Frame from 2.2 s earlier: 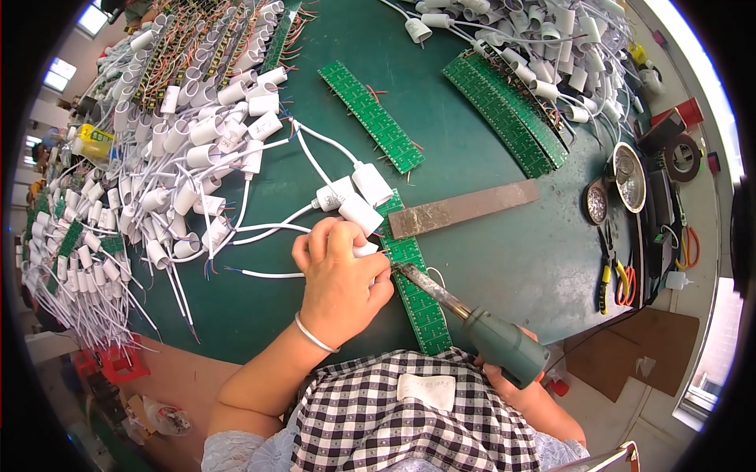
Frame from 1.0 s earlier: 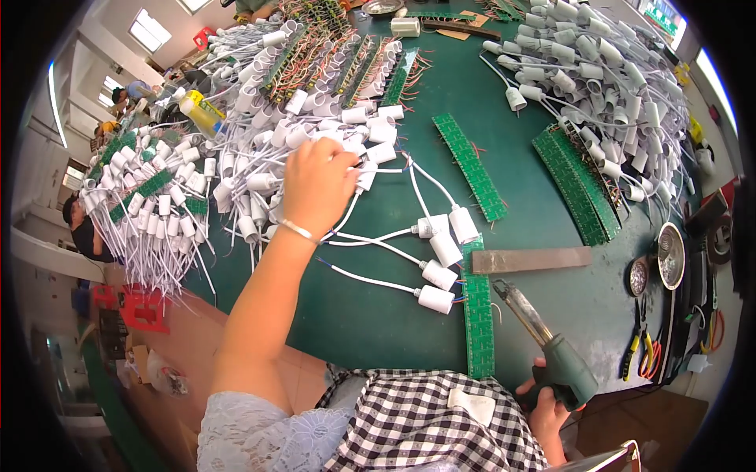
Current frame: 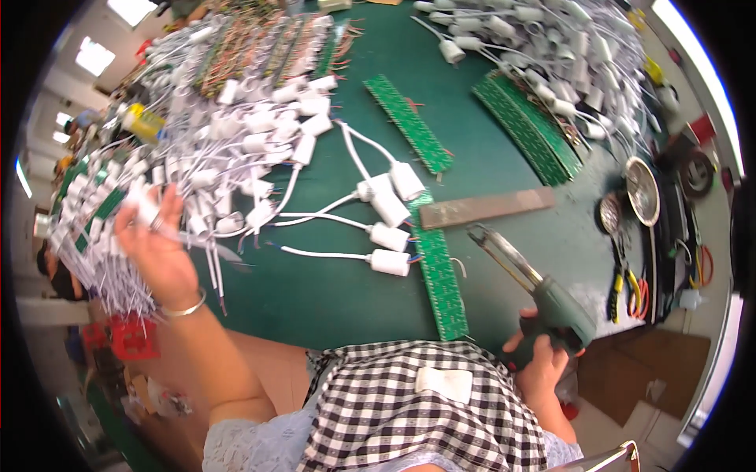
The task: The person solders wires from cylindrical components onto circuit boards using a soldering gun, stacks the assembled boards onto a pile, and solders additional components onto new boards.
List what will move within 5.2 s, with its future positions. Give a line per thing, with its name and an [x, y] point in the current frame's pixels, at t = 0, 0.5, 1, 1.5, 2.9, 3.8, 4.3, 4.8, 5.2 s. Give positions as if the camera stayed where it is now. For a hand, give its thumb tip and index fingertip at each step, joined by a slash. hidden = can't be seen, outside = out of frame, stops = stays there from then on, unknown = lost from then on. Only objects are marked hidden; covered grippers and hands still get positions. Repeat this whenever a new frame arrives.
green soldering gun: [561, 312] [556, 324] [551, 321] [543, 341] [528, 345] [530, 339] [529, 341] [520, 349] [515, 352]
white cylindrical socket with cable: [390, 262] [390, 262] [390, 262] [409, 237] stops
white cylindrical socket with cable: [144, 205] [395, 295] [376, 293] [392, 270] hidden [394, 271] hidden hidden hidden
left hand: [143, 218]/[136, 198] [403, 306]/[405, 282] [383, 294]/[381, 283] [408, 279]/[413, 274] [408, 276]/[412, 273] [404, 292]/[409, 285] [405, 281]/[406, 280] [410, 279]/[408, 278] [412, 278]/[410, 277]
right hand: [542, 334]/[537, 310] [536, 346]/[535, 315] [530, 347]/[531, 313] [513, 360]/[515, 338] [498, 365]/[501, 348] [505, 359]/[508, 337] [503, 361]/[510, 335] [496, 367]/[501, 344] [488, 373]/[497, 347]

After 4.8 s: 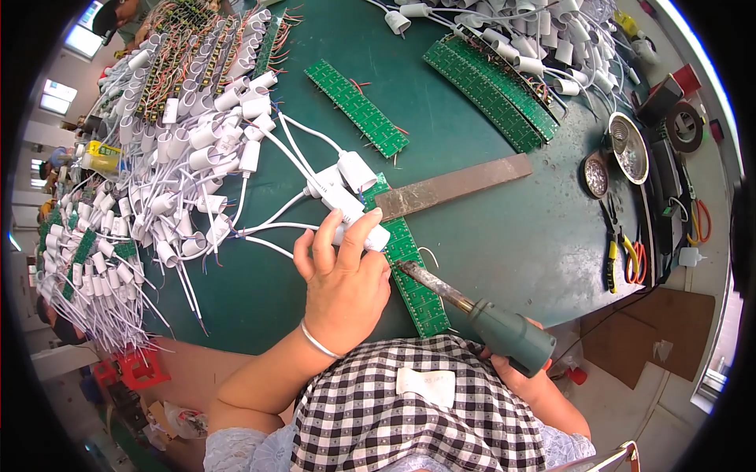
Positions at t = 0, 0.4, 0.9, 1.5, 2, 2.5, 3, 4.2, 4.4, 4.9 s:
green soldering gun: [509, 334] [505, 336] [616, 305] [697, 241] [627, 258] [612, 257] [608, 262] [558, 302] [561, 303] [531, 337]
white cylindrical socket with cable: [370, 232] [370, 233] [363, 229] [353, 233] stops
white cylindrical socket with cable: hidden hidden hidden hidden hidden [218, 224] [247, 274] [341, 315] [337, 315] [372, 289]
left hand: [377, 275]/[375, 275] [379, 274]/[376, 274] [370, 272]/[368, 275] [371, 269]/[368, 270] [218, 185]/[213, 174] [99, 249]/[106, 238] [244, 287]/[232, 255] [353, 318]/[351, 308] [344, 311]/[343, 304] [377, 285]/[378, 282]
right hand: [485, 356]/[489, 330] [479, 361]/[484, 332] [593, 326]/[596, 287] [676, 242]/[677, 227] [605, 283]/[600, 251] [592, 281]/[587, 250] [590, 288]/[585, 251] [532, 329]/[541, 295] [534, 330]/[541, 296] [506, 359]/[513, 325]

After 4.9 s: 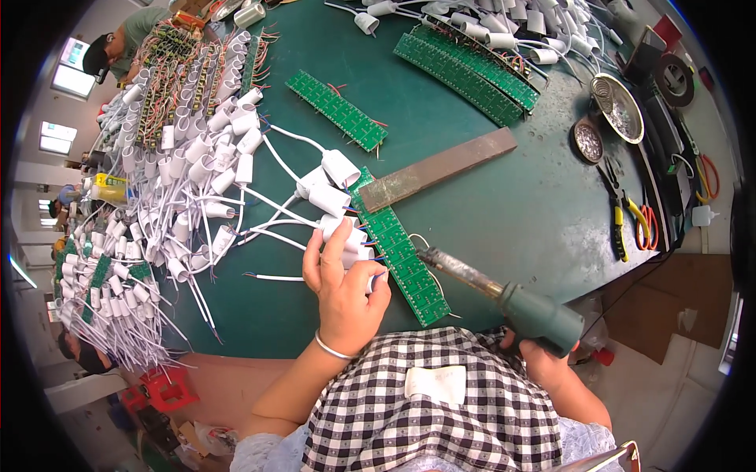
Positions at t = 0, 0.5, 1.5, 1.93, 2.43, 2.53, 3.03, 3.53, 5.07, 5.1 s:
green soldering gun: [540, 316] [520, 329] [518, 338] [513, 336] [513, 336] [514, 336] [553, 324] [691, 199] [530, 324] [530, 323]
right hand: [515, 342]/[520, 305] [493, 353]/[497, 321] [489, 357]/[493, 329] [491, 355]/[491, 333] [489, 358]/[490, 330] [488, 359]/[491, 332] [522, 351]/[516, 311] [665, 201]/[670, 191] [507, 349]/[503, 320] [507, 348]/[502, 320]

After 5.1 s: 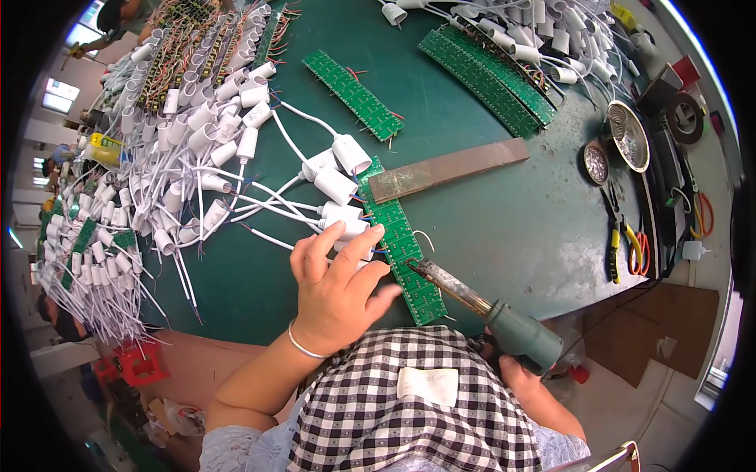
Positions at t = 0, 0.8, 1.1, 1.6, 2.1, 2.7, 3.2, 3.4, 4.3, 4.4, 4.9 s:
green soldering gun: [522, 334] [523, 333] [523, 333] [516, 334] [509, 335] [513, 342] [526, 338] [531, 335] [554, 313] [554, 311] [543, 321]
white cylindrical socket with cable: [360, 267] [373, 281] hidden hidden hidden hidden hidden hidden [356, 274] stops
white cylindrical socket with cable: [215, 215] [215, 215] [215, 215] [215, 215] [215, 215] [215, 215] [215, 215] [215, 215] [215, 215] [223, 226] [257, 270]
right hand: [498, 357]/[495, 328] [500, 356]/[494, 329] [499, 356]/[493, 330] [493, 356]/[489, 331] [485, 358]/[485, 338] [483, 363]/[483, 343] [493, 359]/[490, 336] [502, 356]/[495, 326] [534, 340]/[529, 302] [533, 338]/[525, 300] [520, 350]/[515, 311]

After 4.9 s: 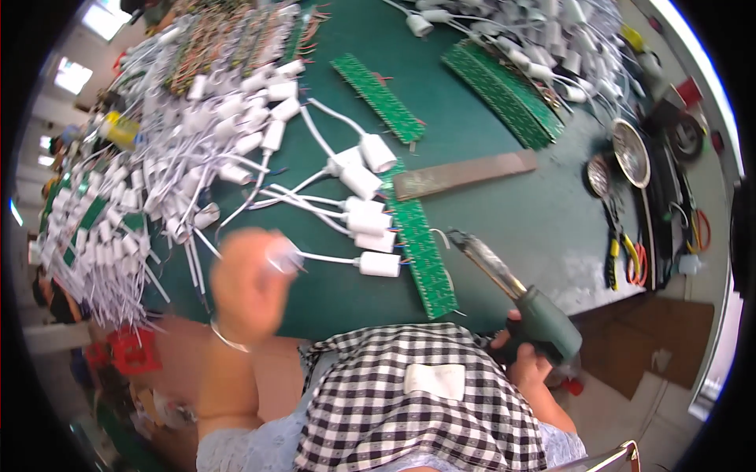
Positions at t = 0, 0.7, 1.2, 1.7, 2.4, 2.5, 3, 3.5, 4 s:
green soldering gun: [547, 322] [539, 349] [521, 348] [507, 358] [524, 357] [523, 356] [526, 355] [519, 354] [516, 351]
white cylindrical socket with cable: [281, 256] [386, 290] [390, 288] stops
left hand: [283, 263]/[279, 241] [397, 291]/[402, 287] [393, 283]/[400, 281] [393, 283]/[400, 280] [394, 286]/[400, 277] [394, 293]/[400, 283] [398, 294]/[402, 287] [400, 283]/[401, 279] [400, 282]/[400, 281]
right hand: [525, 348]/[520, 313] [516, 367]/[510, 337] [495, 363]/[494, 348] [488, 364]/[488, 341] [496, 371]/[497, 339] [492, 369]/[495, 336] [498, 373]/[497, 343] [492, 371]/[494, 347] [491, 369]/[491, 346]

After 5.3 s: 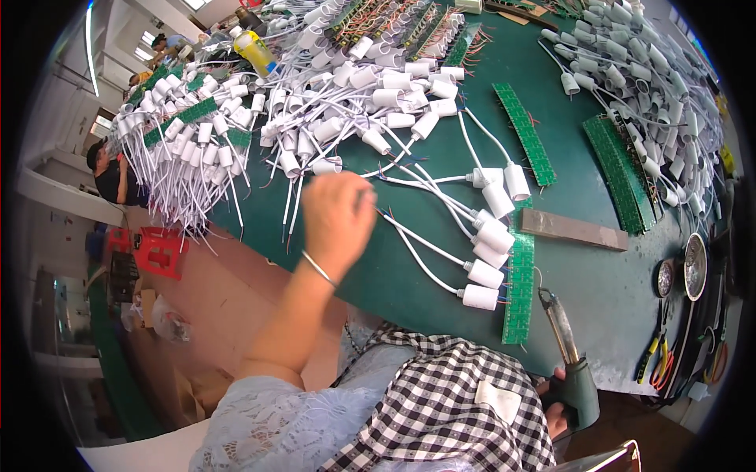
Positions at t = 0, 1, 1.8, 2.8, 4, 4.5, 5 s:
green soldering gun: [579, 392] [574, 407] [557, 415] [546, 409] [558, 410] [560, 408] [553, 408]
white cylindrical socket with cable: [480, 297] [502, 272] stops
white cylindrical socket with cable: [327, 166] [475, 322] [479, 318] stops
left hand: [368, 199]/[364, 188] [471, 322]/[482, 309] [485, 322]/[492, 313] [486, 321]/[490, 318] [484, 329]/[489, 313] [485, 323]/[491, 314] [484, 316]/[488, 313]
right hand: [566, 402]/[566, 371] [555, 422]/[557, 383] [531, 426]/[533, 400] [520, 417]/[535, 400] [531, 418]/[536, 395] [536, 418]/[538, 393] [527, 417]/[533, 399]

